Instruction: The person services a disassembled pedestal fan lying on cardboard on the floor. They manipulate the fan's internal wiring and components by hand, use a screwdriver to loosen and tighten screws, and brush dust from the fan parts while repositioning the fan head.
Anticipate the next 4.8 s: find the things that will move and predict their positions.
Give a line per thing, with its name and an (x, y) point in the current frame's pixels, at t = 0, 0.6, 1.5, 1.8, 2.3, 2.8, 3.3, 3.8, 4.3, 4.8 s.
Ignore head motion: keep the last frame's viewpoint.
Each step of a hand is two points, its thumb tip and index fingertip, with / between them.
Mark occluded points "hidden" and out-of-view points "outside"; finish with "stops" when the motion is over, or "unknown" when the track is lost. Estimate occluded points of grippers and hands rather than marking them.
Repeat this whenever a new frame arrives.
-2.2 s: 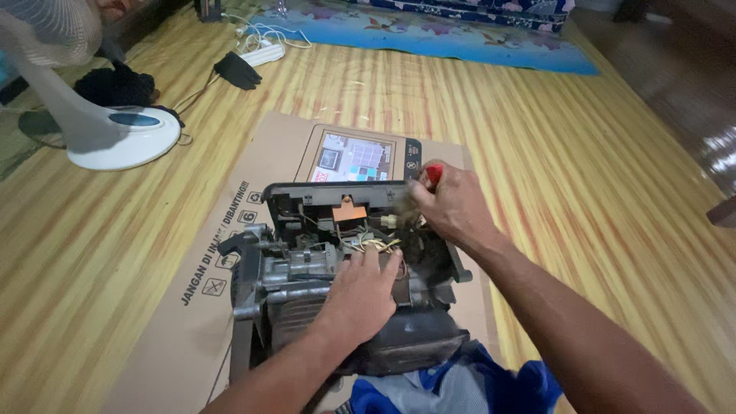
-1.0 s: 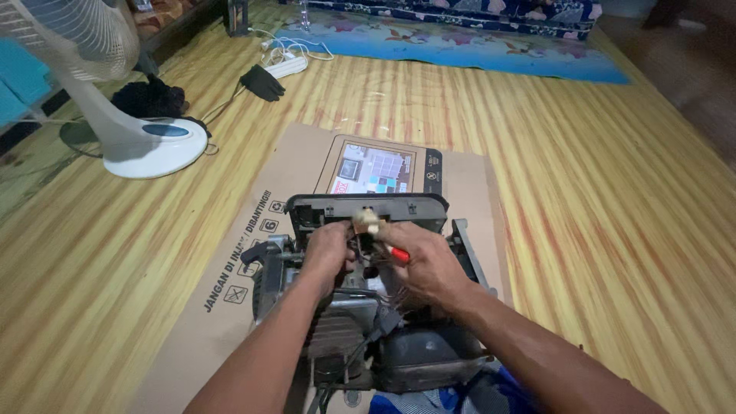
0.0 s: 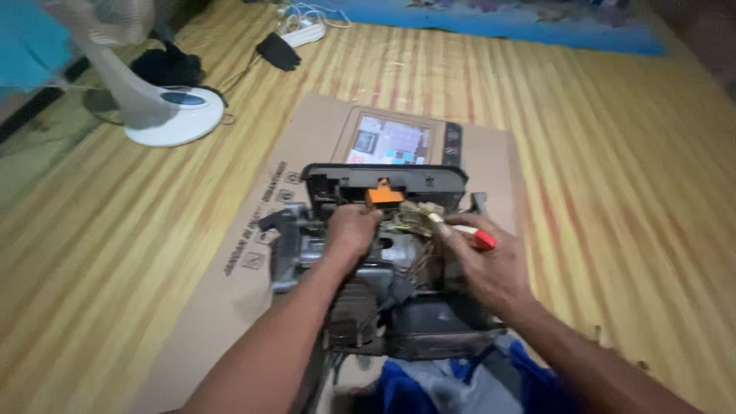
paintbrush with red-tipped white handle: (449, 228) (438, 236) (440, 238) (441, 238) (441, 238) (453, 228) (440, 242) (439, 247) (451, 250) (451, 250)
right hand: (446, 234)/(448, 224) (438, 244)/(439, 231) (438, 246)/(440, 234) (438, 246)/(441, 235) (438, 247)/(440, 235) (445, 238)/(447, 224) (447, 285)/(427, 250) (453, 276)/(438, 248) (429, 245)/(428, 227) (395, 228)/(397, 212)

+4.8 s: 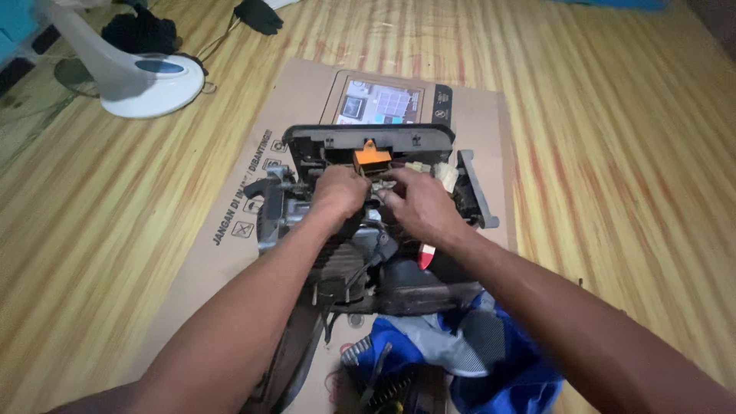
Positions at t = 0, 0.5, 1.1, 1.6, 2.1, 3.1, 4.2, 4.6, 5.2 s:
yellow and dark green screwdriver: hidden outside outside hidden hidden (502, 266) (400, 205) (393, 197) (385, 185)
left hand: (368, 180)/(358, 184) (371, 183)/(367, 192) (362, 279)/(354, 278) (346, 357)/(336, 351) (354, 383)/(345, 373) (349, 177)/(342, 173) (362, 179)/(354, 186) (363, 168)/(347, 166) (366, 162)/(366, 175)
right hand: (383, 193)/(385, 177) (380, 200)/(379, 186) (359, 298)/(363, 282) (353, 375)/(351, 361) (358, 385)/(351, 359) (451, 195)/(463, 204) (397, 214)/(398, 203) (390, 202)/(391, 201) (383, 194)/(379, 193)

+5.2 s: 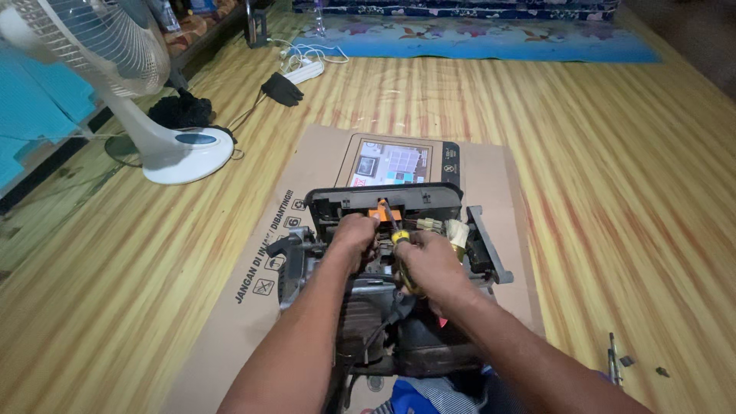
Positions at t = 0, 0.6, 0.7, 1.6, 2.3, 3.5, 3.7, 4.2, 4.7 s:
left hand: (381, 214)/(381, 226) (382, 213)/(382, 227) (382, 211)/(383, 228) (380, 210)/(384, 223) (381, 211)/(385, 224) (393, 217)/(378, 227) (405, 229)/(393, 237) (391, 225)/(391, 233) (403, 224)/(397, 230)
right hand: (398, 247)/(394, 245) (410, 247)/(405, 263) (409, 248)/(404, 263) (402, 254)/(411, 250) (401, 258)/(417, 251) (394, 257)/(409, 247) (395, 257)/(408, 240) (389, 269)/(409, 266) (393, 278)/(413, 249)

